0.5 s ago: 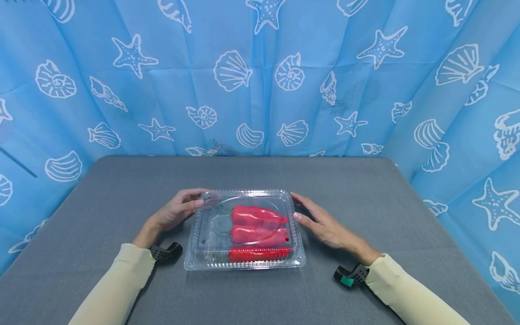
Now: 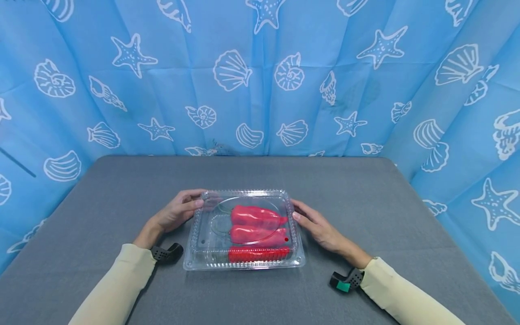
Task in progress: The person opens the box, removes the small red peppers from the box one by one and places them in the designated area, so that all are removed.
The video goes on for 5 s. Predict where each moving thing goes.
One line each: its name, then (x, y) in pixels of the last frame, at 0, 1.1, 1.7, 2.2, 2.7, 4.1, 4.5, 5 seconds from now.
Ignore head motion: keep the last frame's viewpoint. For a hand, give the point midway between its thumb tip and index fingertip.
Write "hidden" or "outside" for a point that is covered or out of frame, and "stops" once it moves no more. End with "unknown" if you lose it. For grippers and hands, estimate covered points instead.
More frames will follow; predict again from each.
right hand: (295, 207) (294, 209) (294, 209) (294, 209) (294, 210) (297, 206) (297, 206) (292, 229)

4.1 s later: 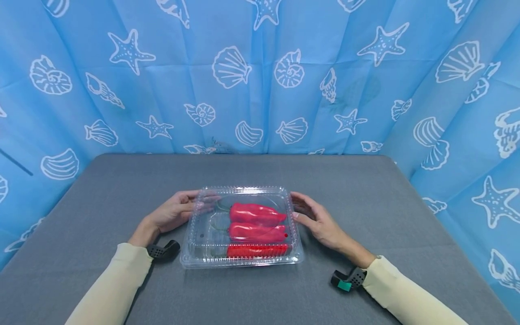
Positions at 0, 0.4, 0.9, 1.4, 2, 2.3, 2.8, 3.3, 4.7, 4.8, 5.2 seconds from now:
right hand: (297, 204) (297, 204) (292, 228) (294, 232) (295, 232) (296, 231) (295, 231) (289, 229) unknown

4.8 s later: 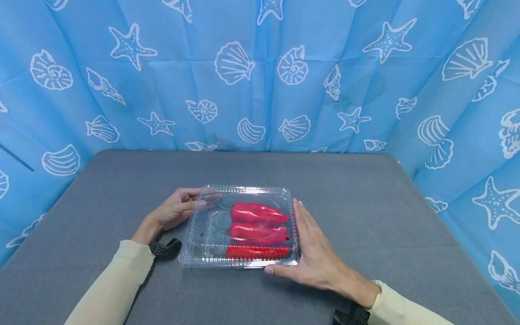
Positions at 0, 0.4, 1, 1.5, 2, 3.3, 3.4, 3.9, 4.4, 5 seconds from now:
right hand: (285, 231) (285, 231) (286, 231) (287, 234) (289, 233) (291, 228) (291, 227) (291, 227) (296, 219) (302, 209)

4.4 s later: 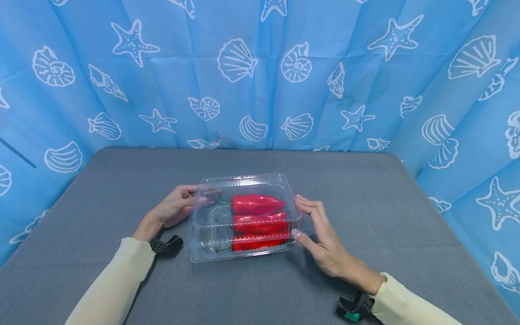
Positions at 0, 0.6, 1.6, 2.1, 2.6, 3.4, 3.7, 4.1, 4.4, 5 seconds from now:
right hand: (298, 219) (305, 208) (303, 171) (302, 160) (299, 164) (296, 168) (296, 170) (294, 175) unknown

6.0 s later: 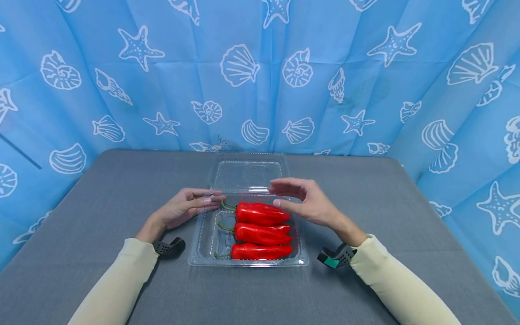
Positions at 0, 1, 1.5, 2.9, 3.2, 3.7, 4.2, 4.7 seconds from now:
small red pepper: (262, 235) (262, 235) (259, 234) (266, 211) (280, 187) (303, 172) (312, 177) (310, 182)
right hand: (279, 194) (259, 230) (256, 236) (265, 210) (281, 186) (305, 164) (315, 166) (312, 174)

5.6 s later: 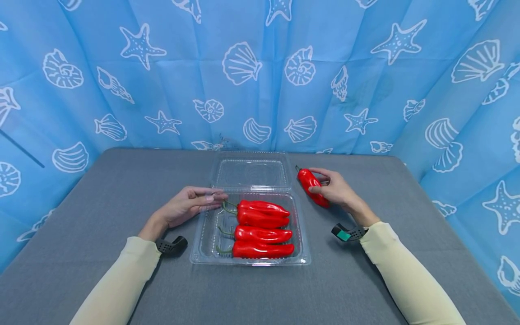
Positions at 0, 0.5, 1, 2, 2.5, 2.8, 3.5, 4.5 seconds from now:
right hand: (315, 180) (314, 176) (315, 175) (317, 170) (305, 170) (293, 177) (270, 202) (259, 223)

